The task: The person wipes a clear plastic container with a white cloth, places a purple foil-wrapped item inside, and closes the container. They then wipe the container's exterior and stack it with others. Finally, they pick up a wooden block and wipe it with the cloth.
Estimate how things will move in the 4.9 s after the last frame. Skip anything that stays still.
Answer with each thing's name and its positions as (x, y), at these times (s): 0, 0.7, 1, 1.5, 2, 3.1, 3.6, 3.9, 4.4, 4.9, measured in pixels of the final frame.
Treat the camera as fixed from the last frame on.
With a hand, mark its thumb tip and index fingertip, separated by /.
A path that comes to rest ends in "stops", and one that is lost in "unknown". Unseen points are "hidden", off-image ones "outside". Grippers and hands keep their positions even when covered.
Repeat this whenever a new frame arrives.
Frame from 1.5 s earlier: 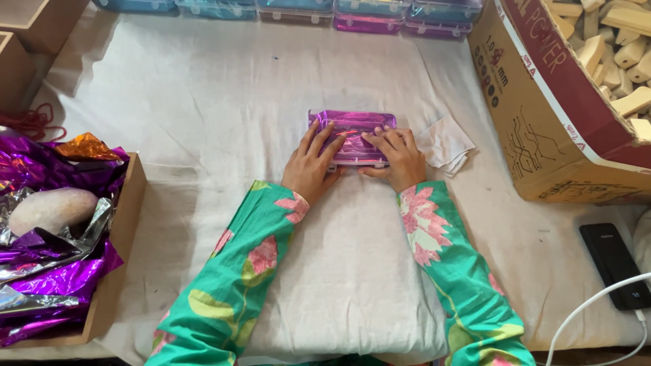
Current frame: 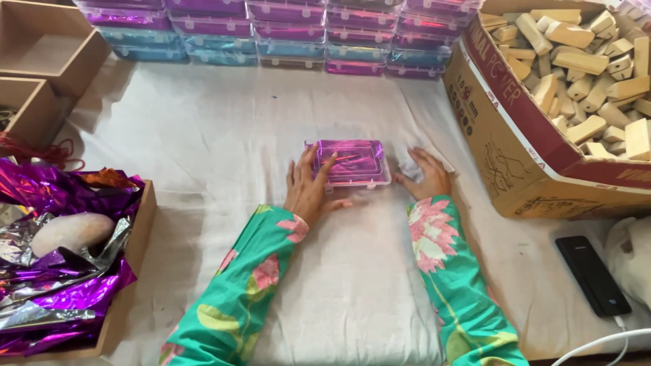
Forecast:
white cloth: (417, 168) (362, 158) (350, 177) (360, 157) (342, 163) (336, 162) (340, 165) (352, 158) (346, 162) (346, 162)
left hand: (347, 199)/(334, 153) (332, 180)/(310, 149) (343, 194)/(314, 150) (337, 203)/(314, 147) (329, 190)/(306, 148) (327, 193)/(298, 149) (332, 193)/(296, 149) (332, 195)/(299, 150) (328, 194)/(299, 148) (330, 192)/(308, 148)
right hand: (397, 171)/(410, 150) (391, 126)/(389, 121) (369, 147)/(365, 130) (327, 191)/(341, 149) (316, 195)/(329, 152) (322, 178)/(320, 153) (326, 184)/(328, 155) (343, 164)/(349, 140) (335, 171)/(332, 146) (339, 171)/(333, 148)

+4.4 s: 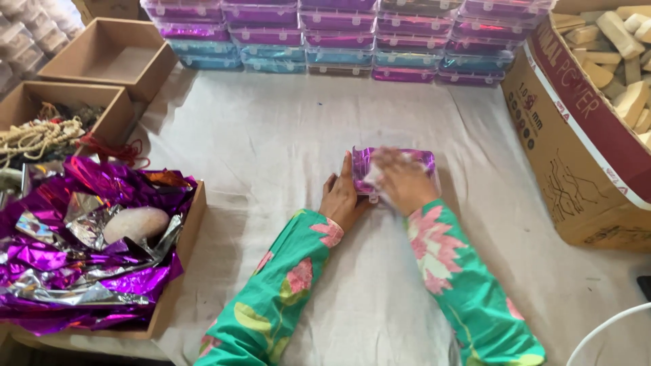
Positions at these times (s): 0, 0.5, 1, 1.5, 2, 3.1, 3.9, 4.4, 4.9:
clear plastic container with purple foil: (395, 173) (394, 175) (397, 171) (395, 176) (398, 174) (393, 178) (255, 123) (221, 94) (208, 81)
white cloth: (390, 172) (390, 172) (383, 170) (394, 170) (405, 167) (431, 157) (432, 163) stops
left hand: (369, 203)/(343, 155) (371, 202)/(352, 156) (373, 203)/(350, 156) (373, 205)/(354, 159) (373, 203)/(354, 157) (418, 207)/(426, 175) (289, 142)/(255, 104) (258, 106)/(218, 85) (245, 93)/(205, 71)
right hand: (378, 180)/(376, 154) (382, 181)/(377, 157) (369, 181)/(375, 153) (383, 183)/(379, 158) (390, 173)/(400, 146) (435, 158)/(432, 148) (438, 157)/(431, 151) stops

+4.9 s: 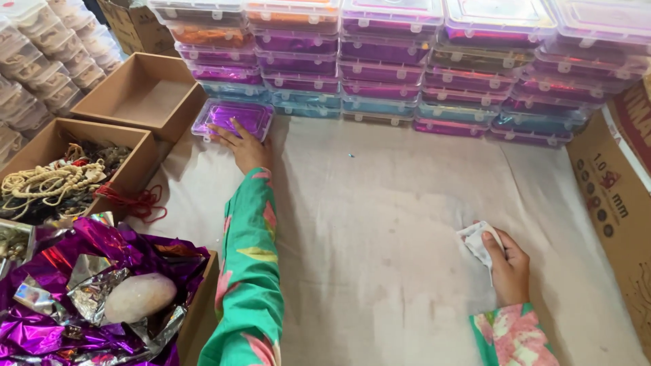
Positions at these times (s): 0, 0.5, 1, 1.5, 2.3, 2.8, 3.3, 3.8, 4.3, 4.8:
white cloth: (479, 242) (475, 242) (469, 234) (476, 237) (475, 299) (467, 297) stops
left hand: (269, 139)/(229, 118) (282, 142)/(229, 119) (458, 361)/(447, 297) (473, 347)/(459, 312) (477, 306)/(476, 285) (472, 305)/(467, 289) (467, 300)/(460, 279) (466, 303)/(462, 285) stops
right hand: (485, 236)/(478, 226) (482, 237)/(475, 229) (475, 227)/(472, 220) (478, 241)/(478, 229) outside outside outside outside outside outside

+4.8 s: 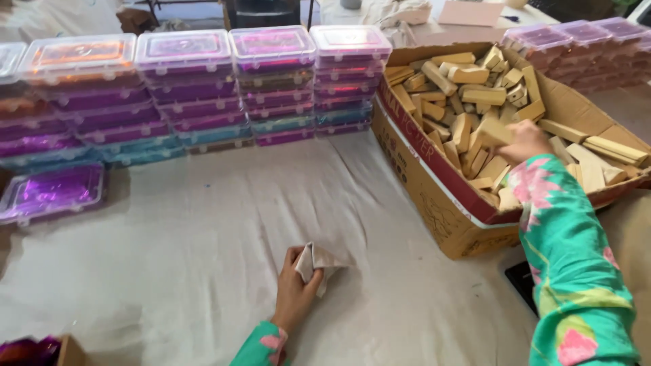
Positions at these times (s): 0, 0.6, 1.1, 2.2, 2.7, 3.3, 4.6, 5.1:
white cloth: (318, 263) (251, 258) (273, 267) (307, 266) (315, 253) (299, 280) (315, 250) (307, 258)
wooden block: (492, 135) (316, 198) (295, 275) (300, 268) (302, 267) (309, 263) (343, 246) (340, 245)
wooden block: (498, 127) (303, 190) (287, 249) stops
left hand: (319, 269)/(315, 254) (260, 262)/(235, 251) (287, 276)/(266, 258) (295, 287)/(280, 256) (300, 288)/(282, 253) stops
right hand: (489, 155)/(499, 131) (320, 212)/(311, 188) (288, 261)/(286, 230) (311, 271)/(300, 265) (315, 268)/(304, 261) (308, 279)/(298, 275) (320, 258)/(308, 253) (319, 263)/(304, 259)

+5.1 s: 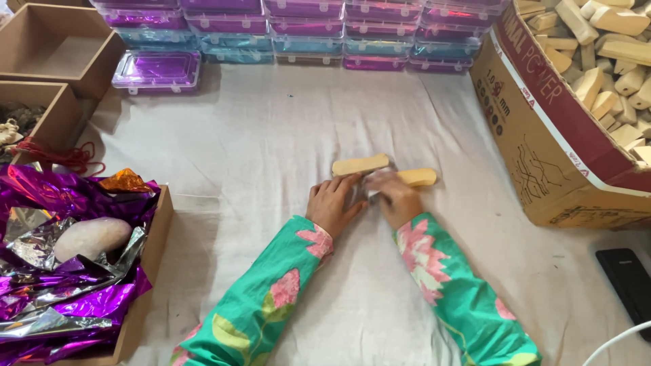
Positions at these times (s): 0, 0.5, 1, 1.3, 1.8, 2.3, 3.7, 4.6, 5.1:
white cloth: (375, 183) (396, 172) (360, 186) (365, 184) (368, 184) (366, 183) (374, 176) (377, 171) (368, 176)
wooden block: (413, 178) (379, 185) (366, 189) (362, 186) (368, 185) (373, 179) (370, 183) (370, 181) (379, 177)
left hand: (363, 205)/(357, 173) (366, 207)/(358, 172) (359, 205)/(353, 170) (356, 201)/(352, 172) (351, 204)/(349, 174) (353, 205)/(347, 170) (354, 205)/(344, 168) (358, 199)/(343, 174) (352, 195)/(337, 161)
right hand: (385, 191)/(373, 183) (402, 177)/(398, 165) (367, 200)/(357, 188) (373, 196)/(364, 182) (363, 208)/(359, 195) (365, 208)/(352, 181) (375, 198)/(357, 185) (375, 191)/(357, 177) (372, 194)/(357, 182)

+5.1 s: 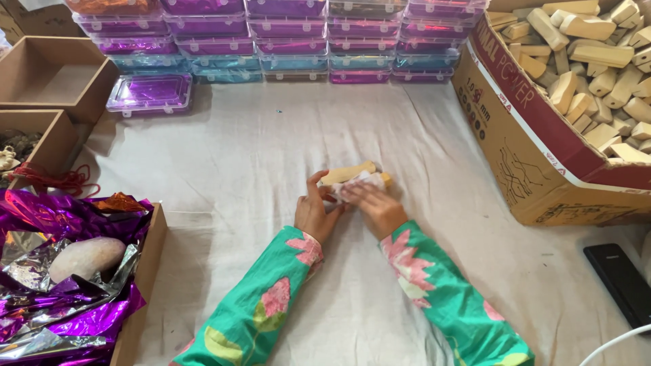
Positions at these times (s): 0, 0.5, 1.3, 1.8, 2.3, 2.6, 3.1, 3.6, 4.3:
white cloth: (357, 186) (349, 191) (355, 187) (361, 185) (372, 173) (345, 190) (356, 190) (355, 194) (366, 181)
wooden block: (367, 186) (365, 186) (364, 185) (364, 187) (361, 189) (361, 185) (360, 193) stops
left hand: (343, 206)/(326, 173) (348, 209)/(330, 174) (346, 207)/(329, 179) (345, 205)/(338, 186) (346, 207)/(343, 189) (343, 204)/(340, 191) (342, 206)/(341, 187) (341, 209)/(335, 185) (348, 212)/(330, 180)
right hand: (362, 203)/(346, 193) (366, 204)/(348, 192) (363, 205)/(347, 195) (365, 200)/(352, 190) (379, 192)/(366, 181) (365, 205)/(350, 192) (369, 201)/(353, 193) (362, 211)/(349, 199) (375, 200)/(360, 187)

